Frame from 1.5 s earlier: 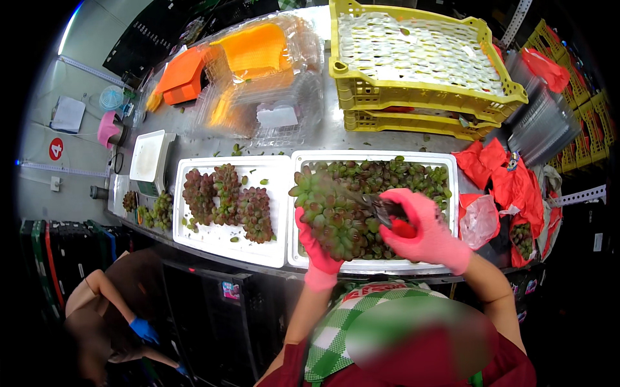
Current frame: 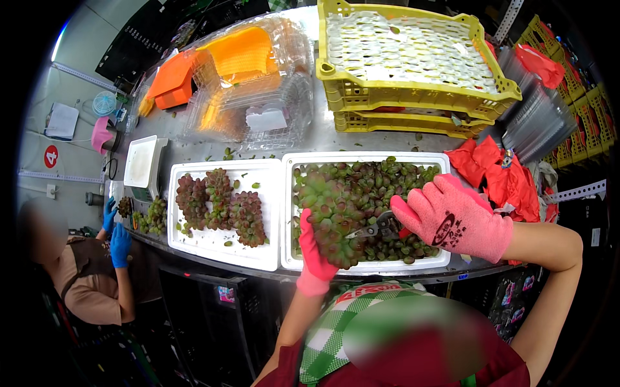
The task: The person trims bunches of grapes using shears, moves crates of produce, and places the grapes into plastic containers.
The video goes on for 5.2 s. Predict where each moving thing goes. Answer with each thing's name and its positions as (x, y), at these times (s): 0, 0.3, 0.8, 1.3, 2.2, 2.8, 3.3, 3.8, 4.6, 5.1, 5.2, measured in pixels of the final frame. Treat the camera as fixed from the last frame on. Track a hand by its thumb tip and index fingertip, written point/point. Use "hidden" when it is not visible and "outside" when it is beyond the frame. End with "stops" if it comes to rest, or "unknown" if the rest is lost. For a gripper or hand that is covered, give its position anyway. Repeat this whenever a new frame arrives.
red-green grape bunch: (332, 215) (331, 215) (339, 210) (326, 208) (333, 200) (319, 196) (315, 195) (343, 190) (337, 195) (290, 139) (284, 117)
red-handled shears: (381, 228) (387, 225) (376, 193) (362, 188) (370, 176) (365, 174) (380, 193) hidden hidden (377, 219) (377, 219)
left hand: (303, 215)/(326, 197) (301, 217)/(321, 198) (326, 214)/(308, 189) (286, 211)/(322, 186) (297, 207)/(314, 182) (286, 199)/(323, 173) (283, 197)/(311, 170) (311, 196)/(319, 174) (315, 207)/(324, 179) (247, 153)/(279, 118) (252, 130)/(265, 99)
right hand: (424, 210)/(418, 199) (425, 221)/(414, 199) (374, 227)/(371, 207) (363, 226)/(355, 215) (366, 211)/(366, 202) (367, 205)/(356, 190) (383, 208)/(391, 188) (369, 176)/(345, 167) (364, 187)/(343, 165) (302, 187)/(314, 112) (294, 154)/(308, 87)

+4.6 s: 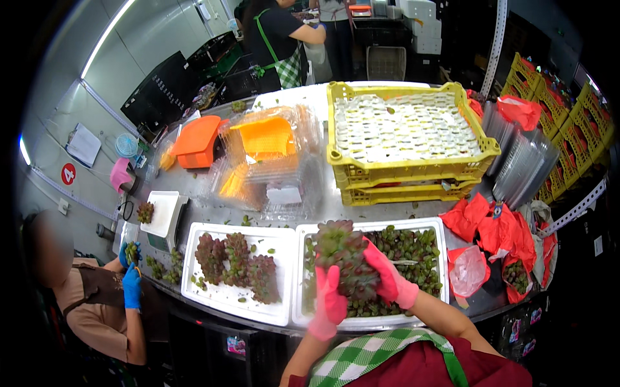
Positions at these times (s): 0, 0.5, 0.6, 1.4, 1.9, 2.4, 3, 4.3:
red-green grape bunch: (344, 259) (305, 213) (301, 194) (220, 96) (222, 100) (270, 107) (290, 111) (273, 85)
left hand: (326, 268)/(333, 246) (274, 222)/(297, 196) (280, 205)/(287, 179) (184, 90)/(208, 70) (199, 104)/(209, 90) (253, 99)/(260, 94) (276, 103)/(286, 100) (174, 128)/(183, 108)
right hand: (365, 251)/(349, 234) (317, 250)/(325, 192) (312, 225)/(321, 171) (217, 91)/(227, 68) (276, 129)/(271, 111) (292, 143)/(278, 120) (304, 144)/(292, 120) (316, 106)/(315, 88)

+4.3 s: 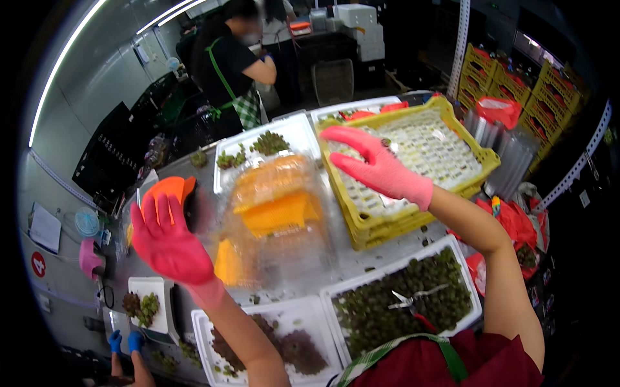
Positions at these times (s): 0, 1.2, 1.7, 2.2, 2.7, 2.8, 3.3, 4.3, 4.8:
yellow crate with white foam liner: (412, 163) (422, 136) (537, 240) (539, 284) (556, 318) (557, 317) (557, 309) (552, 297) (552, 297)
left hand: (147, 228)/(149, 193) (317, 186)/(318, 186) (439, 257)/(442, 241) (487, 290)/(489, 280) (541, 291)/(539, 285) (545, 288)/(543, 283) (529, 352)/(535, 340) (519, 301)/(515, 297) (502, 266)/(516, 240)
right hand: (338, 166)/(327, 140) (509, 146)/(503, 134) (572, 298)/(575, 281) (560, 332)/(563, 322) unknown

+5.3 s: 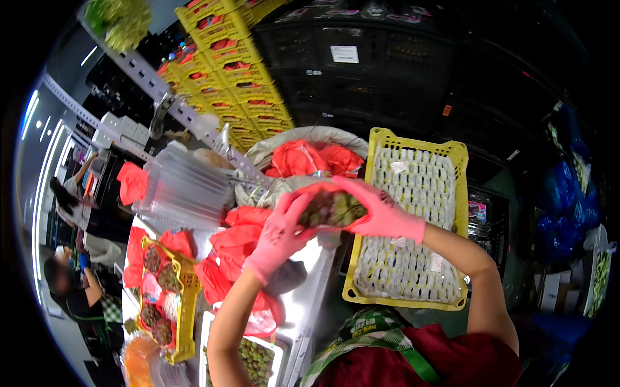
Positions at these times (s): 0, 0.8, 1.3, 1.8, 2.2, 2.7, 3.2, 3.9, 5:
grape bunch in red wrapper: (330, 208) (404, 163) stops
pile of red wrappers: (232, 261) (232, 261) (249, 241) (276, 218) (295, 207) (324, 162) (326, 156) (287, 174) (287, 174)
red wrapper with clear window: (169, 344) (169, 344) (169, 344) (169, 344) (169, 344) (169, 344) (169, 344) (169, 344) (156, 337)
left hand: (313, 231)/(314, 191) (317, 316)/(298, 299) (264, 383)/(247, 380) (259, 328)/(245, 320) (296, 285)/(286, 269) (278, 294)/(267, 281) (268, 310)/(253, 299) (242, 347)/(228, 339) (165, 348)/(152, 350)
right hand: (349, 227)/(334, 180) (347, 205)/(334, 172) (247, 275)/(224, 264) (267, 229)/(259, 212) (282, 226)/(258, 213) (307, 167)/(298, 156) (310, 158)/(299, 145) (233, 232)/(234, 224) (153, 323)/(153, 326)

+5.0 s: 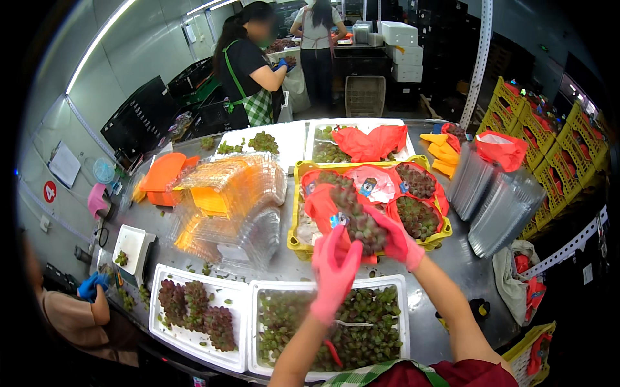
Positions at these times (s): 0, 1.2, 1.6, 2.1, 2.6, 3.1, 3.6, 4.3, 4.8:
red-handled shears: (330, 343) (330, 343) (330, 343) (330, 343) (331, 328) (341, 326) (357, 333) (358, 353) (337, 357)
red-green grape bunch: (358, 218) (326, 337) (342, 343) (360, 326) (282, 321) (279, 322) (276, 321) (271, 325) (279, 325)
red wrapper with clear window: (325, 211) (301, 275) (394, 260) (439, 260) stops
left hand: (355, 251)/(330, 225) (270, 285)/(268, 278) (392, 275)/(393, 263) (341, 304)/(336, 274) (291, 329)/(285, 318) (289, 329)/(282, 321) (240, 324)/(260, 301) (234, 328)/(253, 305) (242, 328)/(263, 307)
right hand: (375, 218)/(359, 213) (362, 329)/(341, 330) (367, 327)/(363, 328) (381, 314)/(367, 316) (330, 336)/(342, 304) (352, 345)/(350, 314) (372, 356)/(370, 328) (378, 369)/(372, 345) (351, 374)/(348, 353)

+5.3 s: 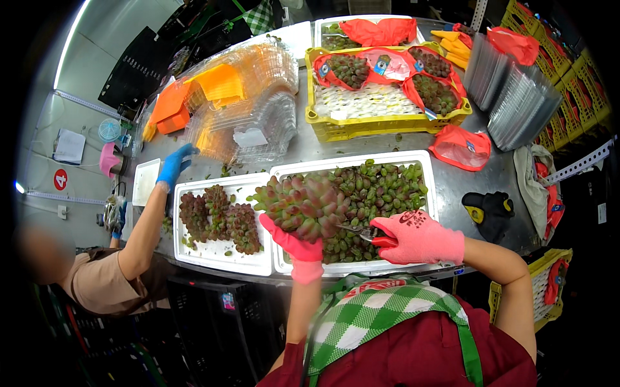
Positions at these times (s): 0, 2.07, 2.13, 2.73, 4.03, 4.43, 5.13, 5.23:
red-handled shears: (368, 233) (360, 224) (359, 225) (369, 222) (371, 227) (369, 170) (380, 170) (384, 172)
red-green grape bunch: (300, 205) (311, 204) (310, 205) (307, 203) (296, 201) (329, 200) (333, 182) (328, 189)
left hand: (262, 215)/(275, 184) (271, 217)/(283, 185) (271, 216)/(284, 184) (269, 217)/(286, 184) (259, 217)/(272, 184) (288, 199)/(310, 174) (316, 209)/(342, 174) (317, 206)/(338, 172)
right hand: (385, 252)/(385, 235) (403, 232)/(379, 204) (403, 229)/(378, 202) (408, 226)/(386, 198) (384, 250)/(385, 215) (364, 197)/(357, 170) (380, 197)/(363, 178) (384, 205)/(376, 173)

